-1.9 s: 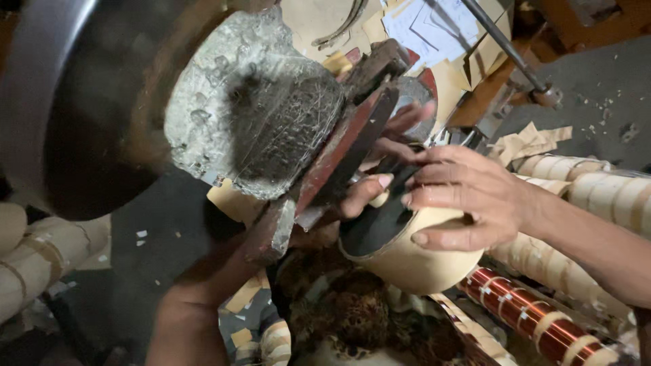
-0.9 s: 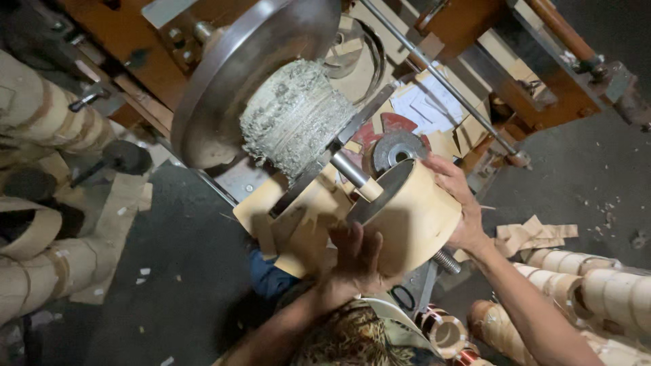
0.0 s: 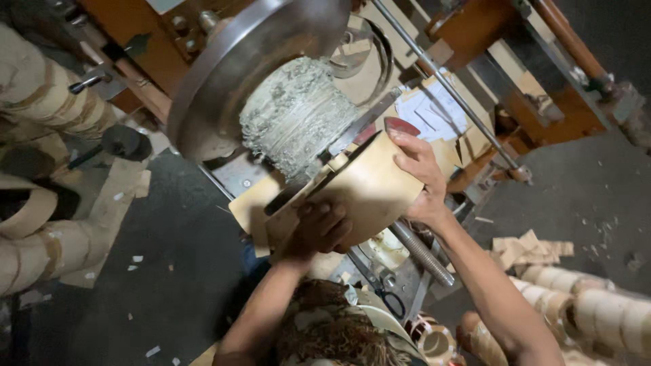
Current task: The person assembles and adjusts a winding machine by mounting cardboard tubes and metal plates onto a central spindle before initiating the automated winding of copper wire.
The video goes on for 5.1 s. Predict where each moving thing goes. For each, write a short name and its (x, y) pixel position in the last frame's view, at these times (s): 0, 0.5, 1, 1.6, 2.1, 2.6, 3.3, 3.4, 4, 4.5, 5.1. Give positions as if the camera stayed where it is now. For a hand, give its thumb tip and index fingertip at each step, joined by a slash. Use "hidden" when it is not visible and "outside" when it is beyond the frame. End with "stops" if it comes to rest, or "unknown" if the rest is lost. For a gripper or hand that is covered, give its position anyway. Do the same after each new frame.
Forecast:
paper-wrapped cylindrical former: (364, 191) (367, 203) (367, 196) (361, 193) (391, 196) (429, 202) (445, 229) (461, 242) (454, 246) (440, 242) (439, 244)
spindle with red slotted plate: (331, 153) (331, 153) (331, 153) (337, 164) (334, 146) (354, 148) (389, 181) stops
left hand: (347, 227)/(348, 221) (386, 263)/(368, 237) (383, 279)/(386, 273) (375, 248)/(379, 244) (345, 233)/(327, 214) (367, 214)/(355, 181) (370, 227)/(369, 200) (372, 240)/(366, 214) (378, 248)/(378, 222) (355, 245)/(364, 240) (361, 249)/(380, 240)
right hand: (381, 196)/(398, 159) (387, 227)/(402, 186) (399, 239)/(396, 205) (392, 219)/(395, 171) (473, 211)/(458, 137) (470, 239)/(466, 189) (478, 217)/(461, 180) (496, 228)/(480, 197) (500, 302)/(480, 281) (544, 316)/(557, 290) (548, 294)/(560, 261)

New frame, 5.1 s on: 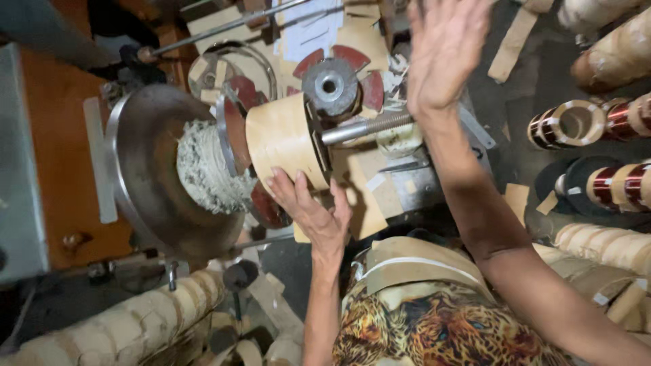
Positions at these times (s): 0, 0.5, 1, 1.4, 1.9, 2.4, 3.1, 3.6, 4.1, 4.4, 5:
paper-wrapped cylindrical former: (288, 144) (299, 149) (324, 179) (300, 163) (300, 163) (300, 163) (298, 143) (302, 132) (303, 144) stops
left hand: (333, 187)/(300, 178) (332, 181)/(295, 178) (348, 232)/(366, 223) (361, 236)/(347, 214) (358, 233)/(357, 223) (340, 217)/(336, 212) (319, 186)/(293, 169) (315, 163)/(295, 134) (306, 163)/(293, 136) (300, 162)/(283, 133) (304, 159)/(286, 132)
right hand: (476, 10)/outside (400, 67)/(372, 38) (369, 219)/(400, 151) (412, 145)/(437, 44) (398, 116)/(390, 85) (376, 184)/(365, 137) (342, 182)/(323, 134) (356, 181)/(337, 137) (354, 186)/(349, 129) (346, 185)/(330, 136) (358, 169)/(351, 160)

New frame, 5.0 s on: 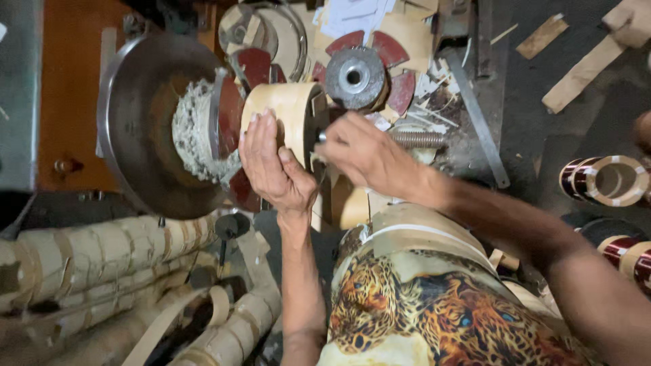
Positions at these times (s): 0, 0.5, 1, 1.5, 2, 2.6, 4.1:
left hand: (280, 148)/(269, 118) (282, 170)/(267, 141) (330, 207)/(316, 194) (390, 178)/(371, 149) (413, 172)/(391, 125) (413, 170)/(382, 128) (301, 151)/(289, 143)
right hand: (333, 168)/(328, 158) (466, 156)/(465, 141) (355, 88)/(359, 56) (434, 151)/(422, 141) (409, 157)/(416, 152) (436, 138)/(437, 131) (317, 120)/(315, 90)

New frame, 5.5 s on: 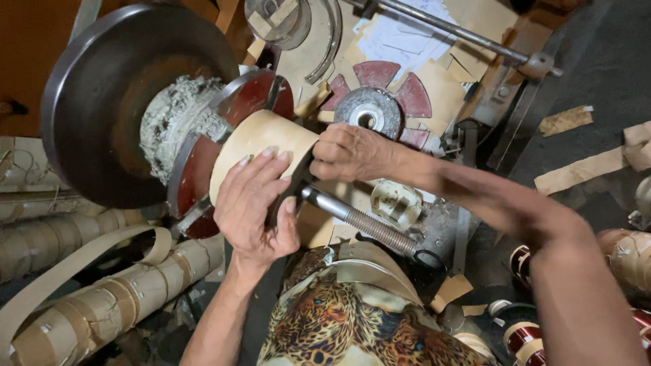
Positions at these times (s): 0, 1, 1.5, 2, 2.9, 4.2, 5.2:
paper-wrapped cylindrical former: (264, 163) (299, 143) (292, 145) (323, 149) (300, 167) (323, 164) (326, 176)
steel ruler: (463, 219) (478, 188) (426, 223) (349, 275) (339, 257) (366, 275) (377, 281)
spindle with red slotted plate: (219, 153) (258, 126) (271, 148) stops
left hand: (286, 196)/(282, 182) (305, 205)/(280, 182) (287, 189)/(274, 162) (327, 199)/(320, 155) (323, 229)/(300, 220) (343, 220)/(325, 193) (346, 216)/(302, 202)
right hand: (327, 166)/(312, 164) (467, 205)/(489, 204) (434, 301)/(425, 285) (329, 285)/(333, 259) (320, 253)/(323, 237) (343, 254)/(346, 232) (336, 250)/(352, 231)

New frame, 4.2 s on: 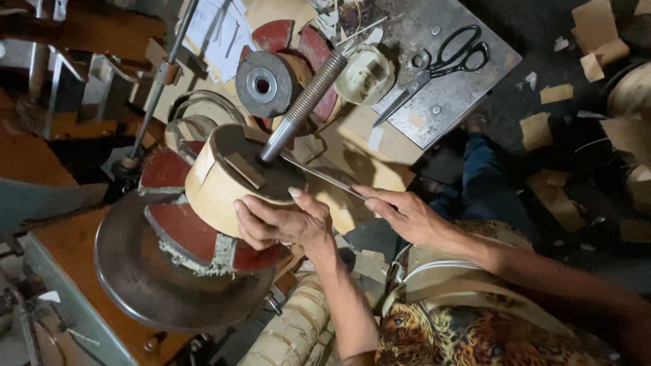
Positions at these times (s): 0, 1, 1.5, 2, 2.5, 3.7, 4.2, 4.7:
steel ruler: (361, 196) (363, 187) (369, 204) (381, 165) (393, 205) (371, 177) (406, 163) (402, 145)
small cardboard shim: (255, 134) (255, 134) (255, 134) (255, 134) (255, 134) (278, 134) (207, 197) hidden
left hand: (293, 190)/(244, 197) (275, 188)/(210, 228) (279, 190)/(216, 225) (280, 191)/(219, 219) (280, 193)/(214, 220) (287, 200)/(222, 224) (284, 196)/(211, 222) (274, 181)/(221, 178)
right hand: (372, 198)/(359, 182) (361, 204)/(345, 178) (336, 188)/(346, 196) (368, 167)/(370, 165) (347, 176)/(366, 192) (348, 168)/(358, 182) (366, 141)/(377, 158) (401, 148)/(398, 155)

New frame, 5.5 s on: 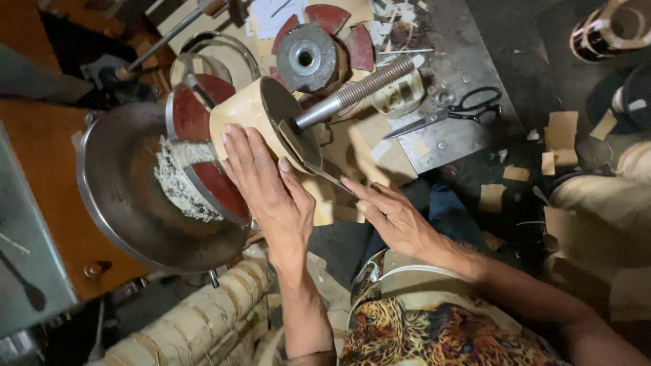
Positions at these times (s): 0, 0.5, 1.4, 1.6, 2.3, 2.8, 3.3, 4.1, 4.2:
paper-wrapped cylindrical former: (264, 129) (257, 127) (246, 114) (246, 114) (268, 121) (271, 138) (271, 130) (273, 120) (275, 122)
steel ruler: (366, 200) (354, 199) (342, 194) (338, 189) (363, 186) (449, 164) (390, 208) (388, 193) (399, 197)
left hand: (282, 161)/(251, 128) (292, 166)/(257, 140) (326, 197)/(326, 187) (302, 201)/(277, 189) (285, 181)/(238, 130) (278, 193)/(232, 140) (278, 181)/(239, 132) (282, 173)/(243, 120) (282, 172)/(243, 119)
right hand: (362, 206)/(349, 178) (352, 202)/(340, 178) (334, 192)/(325, 171) (332, 189)/(319, 180) (341, 187)/(338, 176) (346, 171)/(348, 159) (347, 193)/(339, 170) (350, 189)/(345, 169) (352, 185)/(346, 168)

